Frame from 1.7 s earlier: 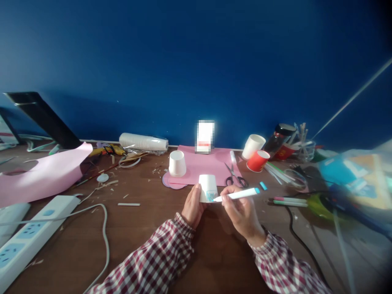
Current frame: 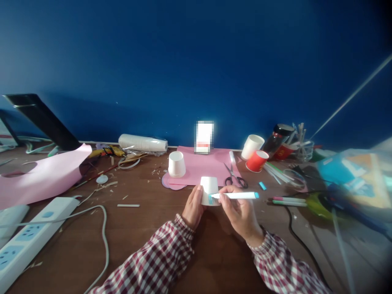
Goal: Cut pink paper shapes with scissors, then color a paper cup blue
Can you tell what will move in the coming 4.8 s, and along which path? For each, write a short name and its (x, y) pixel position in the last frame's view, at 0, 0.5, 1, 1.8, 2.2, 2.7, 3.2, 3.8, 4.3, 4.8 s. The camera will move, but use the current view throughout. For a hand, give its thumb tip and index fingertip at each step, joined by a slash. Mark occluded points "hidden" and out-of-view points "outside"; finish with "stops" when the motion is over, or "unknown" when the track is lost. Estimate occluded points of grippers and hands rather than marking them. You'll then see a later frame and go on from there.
left hand: (203, 186)/(209, 187) (202, 186)/(209, 187) (203, 186)/(210, 187) (203, 186)/(209, 186) (202, 186)/(210, 184) (200, 184)/(210, 184) (199, 184)/(208, 186) (198, 184)/(206, 184) stops
right hand: (222, 197)/(220, 197) (220, 199)/(219, 202) (222, 195)/(220, 195) (221, 196)/(220, 196) (223, 193)/(222, 196) (224, 192)/(223, 198) (222, 194)/(222, 200) (225, 193)/(225, 199) (226, 191)/(225, 198) (228, 191)/(226, 189)

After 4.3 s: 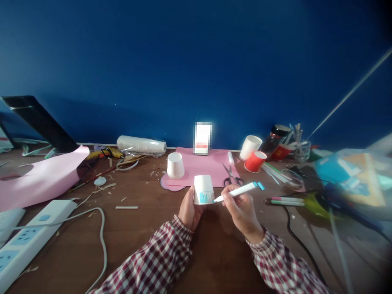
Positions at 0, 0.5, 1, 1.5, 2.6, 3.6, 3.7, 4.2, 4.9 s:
blue marker with white barrel: (236, 192) (237, 193) (235, 194) stops
right hand: (224, 192)/(224, 198) (226, 191)/(224, 190) (224, 193)/(222, 196) (222, 193)/(220, 197) (221, 194)/(219, 199) (220, 200)/(218, 201) stops

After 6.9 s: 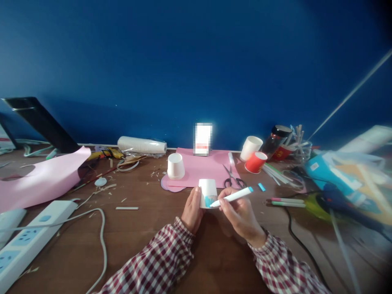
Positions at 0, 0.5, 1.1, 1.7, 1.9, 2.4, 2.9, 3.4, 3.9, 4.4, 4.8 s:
blue marker with white barrel: (232, 198) (239, 196) (230, 208) (228, 209) (230, 207) (233, 203) (233, 201) (232, 202) (234, 200) (233, 202) (232, 203)
left hand: (200, 187)/(207, 190) (198, 186)/(206, 187) (195, 185)/(199, 194) (197, 186)/(202, 191) (196, 185)/(201, 190) (195, 185)/(202, 193) (196, 185)/(204, 189) stops
right hand: (220, 199)/(220, 203) (227, 195)/(222, 196) (218, 205)/(217, 203) (217, 205)/(215, 203) (219, 204)/(219, 202) stops

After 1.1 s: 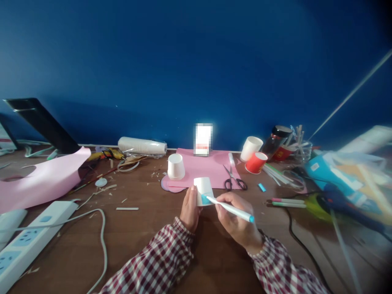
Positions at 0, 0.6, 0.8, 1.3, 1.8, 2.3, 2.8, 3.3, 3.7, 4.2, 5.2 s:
blue marker with white barrel: (230, 208) (228, 210) (231, 208) (234, 203) (234, 202) (233, 203) (235, 201) (233, 202) (232, 203) (233, 202) (234, 199)
right hand: (219, 205)/(217, 203) (218, 206)/(216, 204) (220, 204)/(219, 203) (221, 202)/(219, 201) (222, 200)/(220, 200) (221, 200)/(219, 199) (222, 199)/(220, 199) (221, 200)/(220, 199) (221, 200)/(219, 201) (220, 200)/(219, 200) (222, 196)/(221, 199)

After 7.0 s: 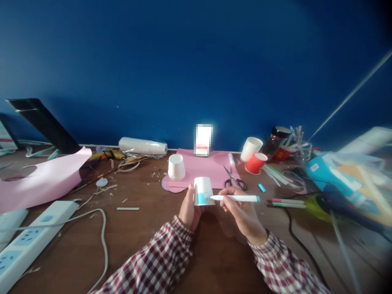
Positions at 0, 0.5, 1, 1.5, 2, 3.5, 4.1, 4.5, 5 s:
right hand: (224, 195)/(221, 195) (222, 199)/(220, 200) stops

